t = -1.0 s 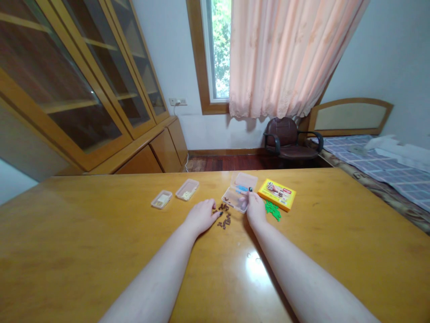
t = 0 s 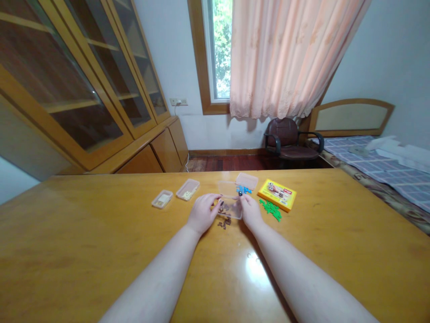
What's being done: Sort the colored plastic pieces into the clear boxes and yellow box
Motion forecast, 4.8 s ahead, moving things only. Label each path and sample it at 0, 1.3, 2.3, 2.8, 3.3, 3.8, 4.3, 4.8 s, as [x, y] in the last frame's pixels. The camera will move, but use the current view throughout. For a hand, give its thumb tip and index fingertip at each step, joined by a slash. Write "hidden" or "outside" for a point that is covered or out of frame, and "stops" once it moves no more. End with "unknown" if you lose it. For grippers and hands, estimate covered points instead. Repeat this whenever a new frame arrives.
large clear plastic box: [230, 206] [236, 200] stops
small brown plastic pieces: [224, 219] [227, 210] [222, 218] stops
left hand: [218, 203]/[220, 199] [231, 219]/[237, 215] [225, 213]/[227, 213] [216, 203]/[220, 202] [216, 201]/[219, 194] [222, 211]/[221, 211] stops
right hand: [240, 196]/[236, 202] [250, 191]/[242, 194] stops

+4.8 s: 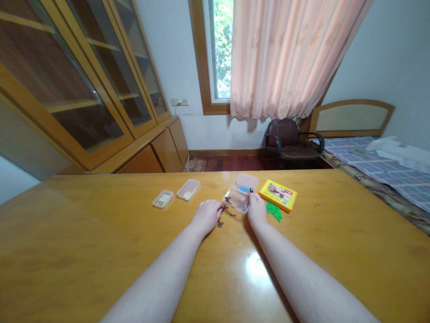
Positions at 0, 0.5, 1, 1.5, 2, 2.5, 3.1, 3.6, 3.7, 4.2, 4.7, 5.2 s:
left hand: [222, 209]/[224, 209] [223, 211]/[223, 211] [222, 207]/[223, 209] [219, 203]/[220, 202] [216, 204]/[215, 201] [220, 208]/[217, 210] [222, 210]/[219, 212] [217, 203]/[215, 203] [215, 199]/[213, 199] [216, 203]/[218, 200] [222, 209]/[225, 206] [220, 208]/[220, 209]

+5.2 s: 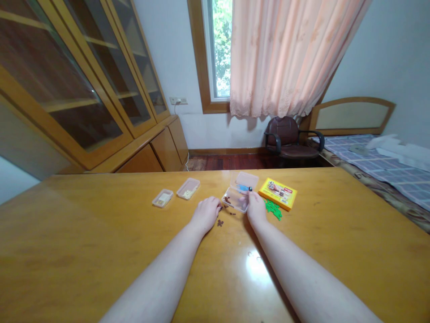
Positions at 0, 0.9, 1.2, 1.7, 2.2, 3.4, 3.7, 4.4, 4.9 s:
left hand: [220, 207]/[220, 208] [217, 201]/[219, 198] [222, 208]/[224, 204] [224, 208]/[224, 207] [216, 200]/[216, 199] [226, 210]/[226, 208] [225, 211]/[226, 210] [218, 198]/[219, 197] [232, 217]/[234, 217]

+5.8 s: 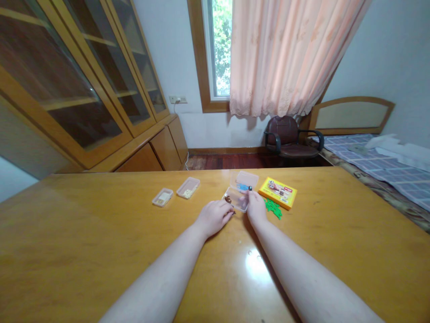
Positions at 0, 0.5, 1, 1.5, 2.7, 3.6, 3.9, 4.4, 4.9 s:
small brown plastic pieces: [221, 220] [221, 220] hidden hidden [226, 205] [220, 216] stops
left hand: [232, 213]/[232, 213] [226, 205]/[228, 203] [231, 217]/[236, 215] [232, 217]/[233, 218] [232, 223]/[238, 210] [216, 205]/[221, 204] [218, 208]/[221, 208] [216, 205]/[217, 205] [218, 199]/[221, 197]

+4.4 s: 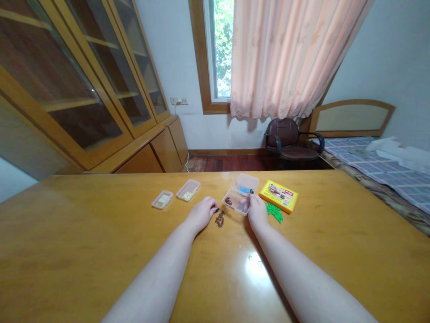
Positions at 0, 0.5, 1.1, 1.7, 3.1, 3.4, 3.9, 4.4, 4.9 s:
left hand: [217, 207]/[218, 208] [218, 202]/[222, 200] [221, 211]/[226, 211] [217, 206]/[219, 206] [213, 202]/[214, 204] [216, 208]/[212, 208] [221, 203]/[222, 200] [222, 209]/[223, 209] [223, 213]/[223, 212]

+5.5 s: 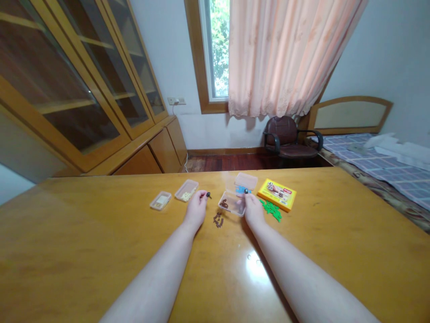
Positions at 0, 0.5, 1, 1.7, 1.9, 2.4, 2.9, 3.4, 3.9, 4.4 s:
small brown plastic pieces: [218, 220] [218, 220] [218, 220] [222, 214] stops
left hand: [207, 195]/[209, 195] [210, 197]/[211, 196] [204, 260]/[203, 239] [220, 218]/[218, 218] [220, 215]/[218, 217] [212, 213]/[214, 210] [215, 211]/[215, 210] [216, 202]/[218, 203] [218, 207]/[220, 207] [216, 208]/[222, 207]

